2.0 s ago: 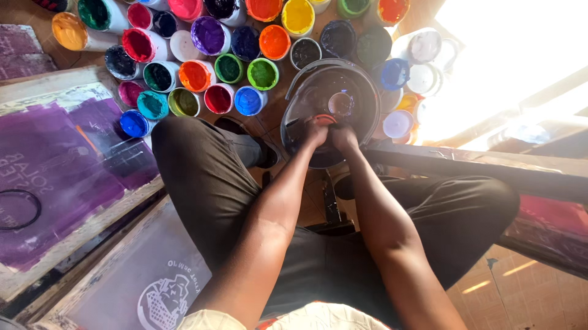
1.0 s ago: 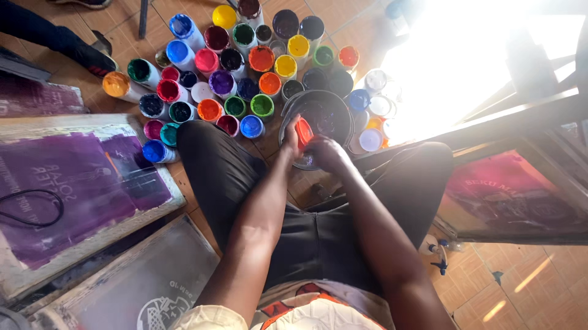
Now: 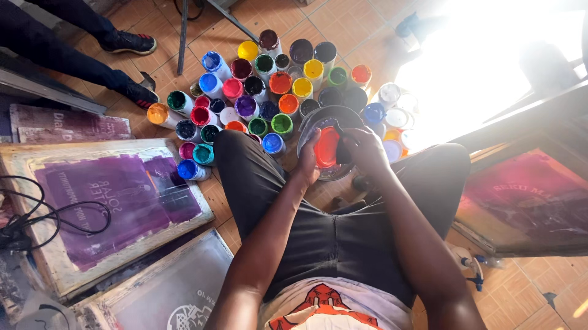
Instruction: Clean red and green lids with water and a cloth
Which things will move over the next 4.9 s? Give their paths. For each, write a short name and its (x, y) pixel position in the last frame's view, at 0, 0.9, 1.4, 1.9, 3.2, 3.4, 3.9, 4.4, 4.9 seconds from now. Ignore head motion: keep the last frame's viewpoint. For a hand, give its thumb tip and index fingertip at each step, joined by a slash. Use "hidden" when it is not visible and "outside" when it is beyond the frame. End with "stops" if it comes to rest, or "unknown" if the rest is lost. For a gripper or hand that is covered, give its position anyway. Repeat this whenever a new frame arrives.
red round lid: (326, 147) (330, 140) (337, 132) (337, 131) (330, 125) (330, 125) (330, 127) (332, 134) (332, 135)
dark wet cloth: (344, 149) (344, 142) (348, 142) (347, 140) (345, 135) (345, 134) (344, 135) (345, 132) (351, 131)
left hand: (318, 128)/(327, 134) (334, 122)/(339, 129) (341, 124)/(343, 122) (340, 125)/(342, 121) (340, 123)/(342, 114) (340, 123)/(342, 115) (340, 124)/(341, 116) (337, 123)/(340, 117) (329, 121)/(337, 123)
right hand: (345, 137)/(343, 128) (338, 131)/(342, 132) (341, 127)/(346, 128) (342, 127)/(344, 128) (343, 123)/(345, 120) (344, 121)/(345, 115) (345, 120)/(344, 121) (345, 120)/(344, 123) (350, 121)/(348, 123)

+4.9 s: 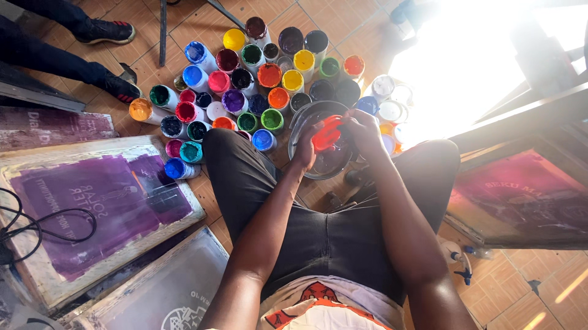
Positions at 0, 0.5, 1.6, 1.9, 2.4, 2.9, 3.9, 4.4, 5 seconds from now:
red round lid: (326, 134) (323, 131) (327, 128) (324, 127) (324, 129) (326, 131) (314, 128) (323, 132) (317, 131)
dark wet cloth: (345, 129) (346, 130) (343, 126) (340, 133) (342, 132) (345, 131) (337, 138) (336, 129) (334, 130)
left hand: (322, 121)/(332, 121) (310, 115)/(328, 118) (325, 121)/(327, 119) (331, 123)/(335, 118) (334, 129)/(335, 120) (323, 118)/(323, 118) (303, 113)/(313, 116) (320, 115)/(326, 120) (307, 111)/(321, 121)
right hand: (345, 120)/(343, 121) (344, 121)/(342, 123) (346, 110)/(337, 116) (331, 121)/(336, 120) (338, 123)/(338, 119) (341, 124)/(340, 122) (335, 131)/(332, 125) (331, 120)/(330, 113) (331, 116)/(330, 112)

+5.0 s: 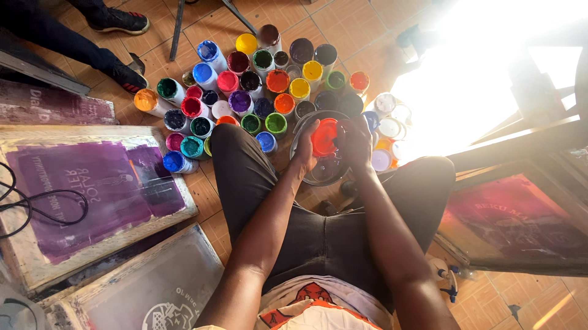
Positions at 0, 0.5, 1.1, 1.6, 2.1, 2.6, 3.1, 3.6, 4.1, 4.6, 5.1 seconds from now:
dark wet cloth: (341, 138) (334, 139) (332, 139) (327, 141) (344, 136) (335, 127) (337, 132) (339, 136) (347, 139) (339, 131) (329, 151)
left hand: (318, 116)/(329, 128) (316, 120)/(327, 124) (325, 121)/(327, 124) (320, 117)/(325, 124) (315, 119)/(328, 127) (319, 119)/(325, 126) (324, 119)/(333, 132) (329, 123)/(336, 136) (316, 120)/(330, 127) (314, 119)/(329, 123) (324, 121)/(327, 116)
right hand: (339, 124)/(339, 120) (337, 132)/(347, 125) (332, 129)/(338, 121) (330, 141)/(325, 128) (345, 141)/(341, 134) (333, 129)/(343, 114) (335, 128)/(337, 120) (337, 135)/(338, 126) (345, 129)/(347, 124) (338, 130)/(344, 118) (327, 139)/(330, 142)

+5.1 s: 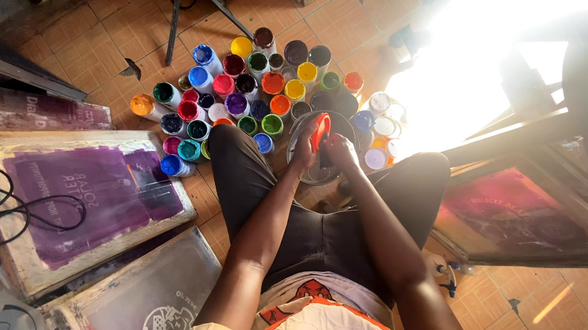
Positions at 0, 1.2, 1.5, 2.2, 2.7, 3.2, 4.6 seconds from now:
red round lid: (320, 133) (319, 135) (315, 134) (324, 128) (332, 132) (306, 129) hidden
dark wet cloth: (325, 152) (332, 133) (324, 137) (348, 123) (331, 125) (335, 142) hidden
left hand: (319, 122)/(322, 118) (309, 121)/(324, 123) (310, 117)/(324, 123) (314, 119)/(315, 118) (322, 126)/(330, 128) (310, 125)/(306, 129) (322, 145)/(318, 147)
right hand: (323, 140)/(326, 143) (328, 138)/(333, 131) (318, 144)/(321, 137) (341, 124)/(348, 119) (321, 133)/(331, 127) (328, 140)/(335, 136) (328, 174)/(334, 173)

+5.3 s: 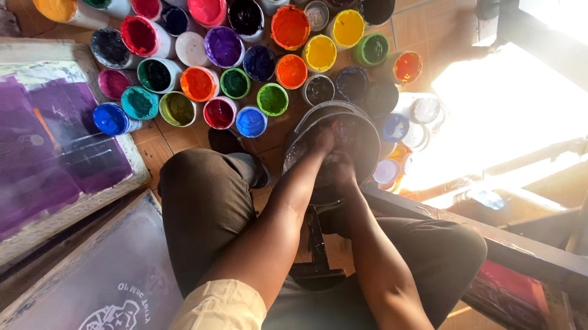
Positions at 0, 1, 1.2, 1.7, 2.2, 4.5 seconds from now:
left hand: (330, 129)/(324, 132) (316, 168)/(313, 160) (315, 169)/(314, 162) (317, 174)/(314, 171) (321, 175)/(317, 168) (319, 167)/(313, 162)
right hand: (338, 156)/(338, 149) (318, 155)/(326, 145) (318, 156)/(324, 151) (315, 169)/(319, 167) (324, 175)/(326, 166) (329, 158)/(329, 156)

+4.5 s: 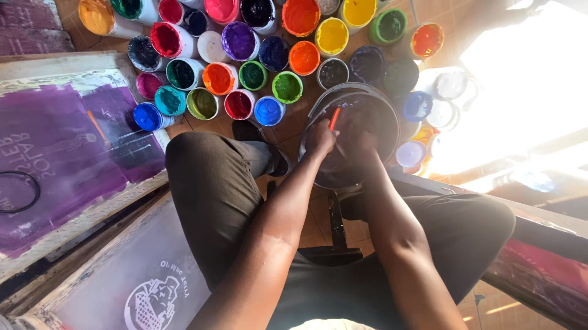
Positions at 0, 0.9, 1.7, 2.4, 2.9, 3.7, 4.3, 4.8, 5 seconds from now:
red round lid: (334, 118) (343, 120) (348, 122) (347, 129) (342, 124) (410, 137) (419, 123) stops
dark wet cloth: hidden (354, 145) (358, 155) (352, 149) (351, 163) hidden hidden hidden hidden
left hand: (337, 133)/(332, 130) (350, 147)/(336, 139) (357, 152)/(342, 142) (342, 151)/(338, 143) (341, 146)/(335, 140) (394, 155)/(395, 138) (354, 126)/(347, 124) (331, 128)/(333, 127) (335, 146)/(335, 134)
right hand: (349, 127)/(349, 124) (359, 132)/(355, 137) (358, 149)/(363, 144) (365, 132)/(356, 132) (354, 159)/(355, 150) (412, 159)/(410, 159) (396, 144)/(395, 142) (350, 144)/(354, 141) (342, 132)/(342, 137)

